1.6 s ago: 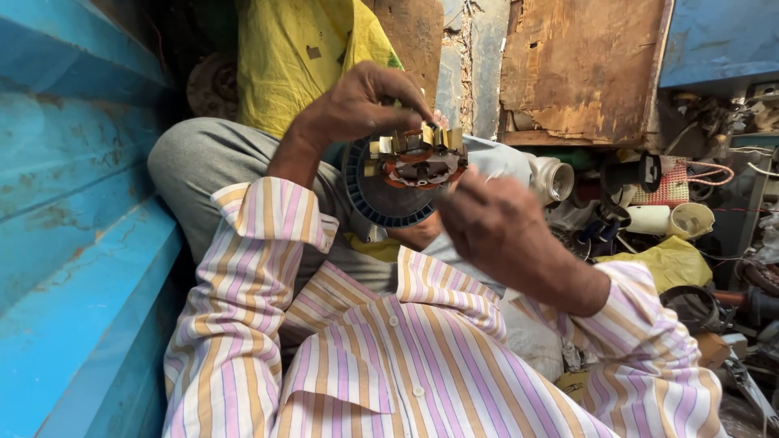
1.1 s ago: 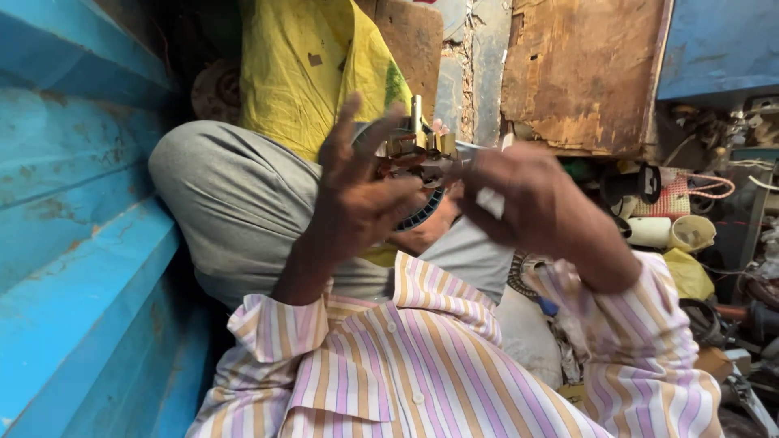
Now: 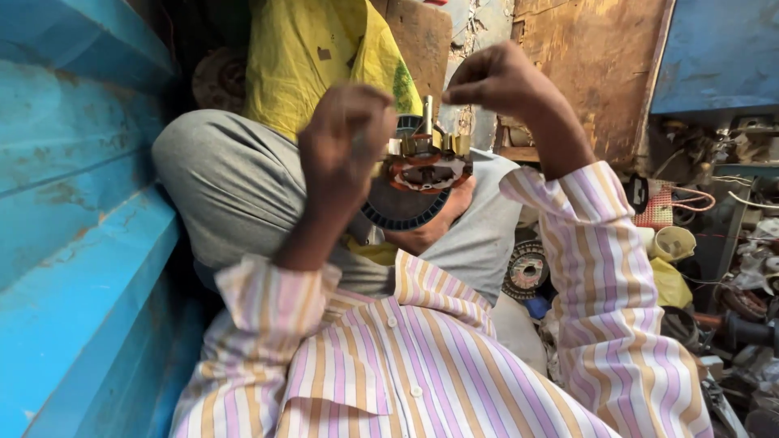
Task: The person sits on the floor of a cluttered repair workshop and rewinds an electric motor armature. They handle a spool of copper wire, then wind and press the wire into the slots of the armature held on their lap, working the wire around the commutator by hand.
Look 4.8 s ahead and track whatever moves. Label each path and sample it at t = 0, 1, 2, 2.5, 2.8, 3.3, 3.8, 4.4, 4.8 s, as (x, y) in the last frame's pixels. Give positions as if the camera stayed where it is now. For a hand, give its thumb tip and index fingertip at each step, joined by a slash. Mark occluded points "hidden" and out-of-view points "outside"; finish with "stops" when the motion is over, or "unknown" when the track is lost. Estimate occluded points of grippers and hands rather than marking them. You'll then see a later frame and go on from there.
left hand: (406, 128)/(396, 132) (429, 136)/(429, 130) (410, 178)/(401, 179) (429, 115)/(412, 111) (433, 121)/(430, 112) (430, 136)/(428, 127) (444, 211)/(443, 202) (403, 173)/(391, 177) (424, 93)/(409, 99)
right hand: (446, 98)/(452, 94) (448, 214)/(450, 201) (404, 106)/(409, 95) (463, 68)/(477, 66) (448, 140)/(465, 142) (434, 196)/(447, 193) (444, 259)/(440, 238) (418, 104)/(421, 95) (460, 60)/(468, 56)

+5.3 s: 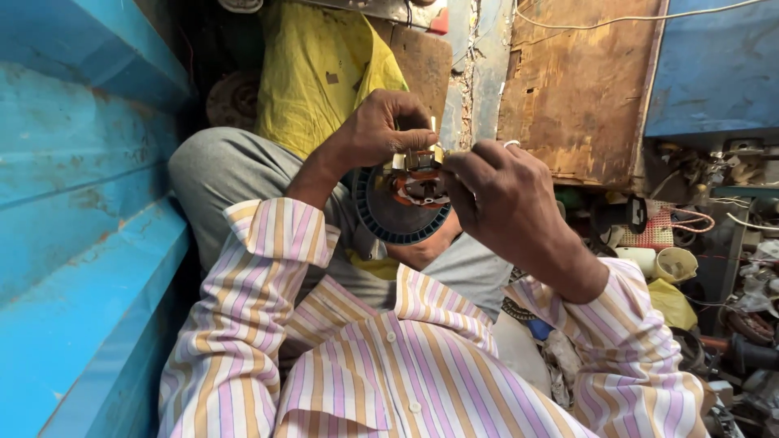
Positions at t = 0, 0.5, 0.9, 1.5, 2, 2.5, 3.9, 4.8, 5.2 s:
motor armature with copper windings: (421, 176) (437, 163) (437, 163) (437, 163) (437, 163) (437, 163) (437, 163) (426, 178) (433, 167)
left hand: (434, 140)/(427, 133) (418, 116)/(418, 118) (429, 203)/(427, 189) (400, 158)/(391, 168) (434, 124)/(421, 123) (433, 124)/(423, 129) (433, 123)/(433, 120) (443, 142)/(438, 133) (429, 117)/(429, 112)
right hand: (444, 179)/(450, 171) (443, 284)/(454, 273) (429, 199)/(421, 183) (434, 131)/(441, 125) (471, 132)/(463, 137) (484, 133)/(478, 133) (481, 78)/(484, 77) (463, 162)/(472, 160) (461, 249)/(462, 244)

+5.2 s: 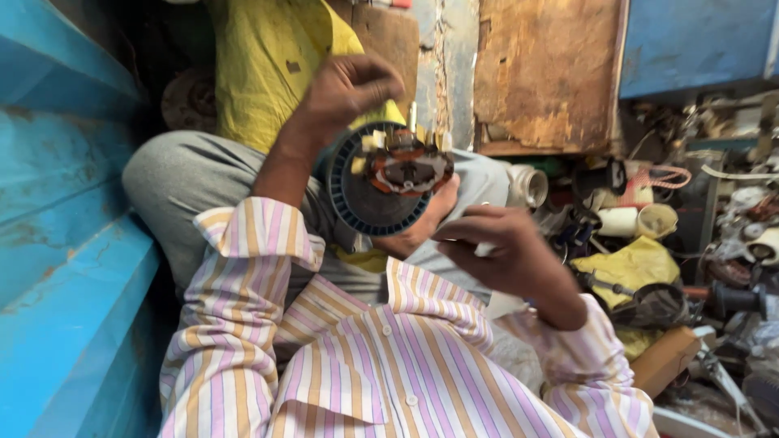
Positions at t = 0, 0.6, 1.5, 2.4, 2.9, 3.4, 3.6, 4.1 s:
motor armature with copper windings: (408, 162) (408, 162) (386, 158) outside outside outside outside (447, 132)
left hand: (400, 102)/(400, 97) (368, 56)/(365, 56) (363, 158)/(358, 115) (308, 27)/(303, 23) (322, 23)/(314, 17) stops
right hand: (446, 236)/(447, 231) (476, 240)/(460, 231) (421, 183)/(420, 145) outside unknown

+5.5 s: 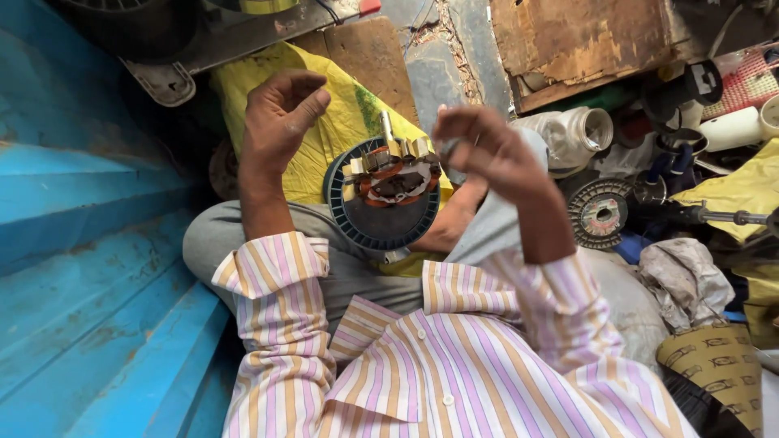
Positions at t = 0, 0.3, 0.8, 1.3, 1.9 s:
left hand: (327, 94)/(322, 81) (348, 119)/(350, 113) (370, 125)/(362, 132) (389, 137)/(385, 133) (366, 164)/(367, 150)
right hand: (448, 162)/(439, 118) (404, 137)/(378, 135) (396, 89)/(393, 95) (418, 174)/(428, 168) (431, 236)/(423, 220)

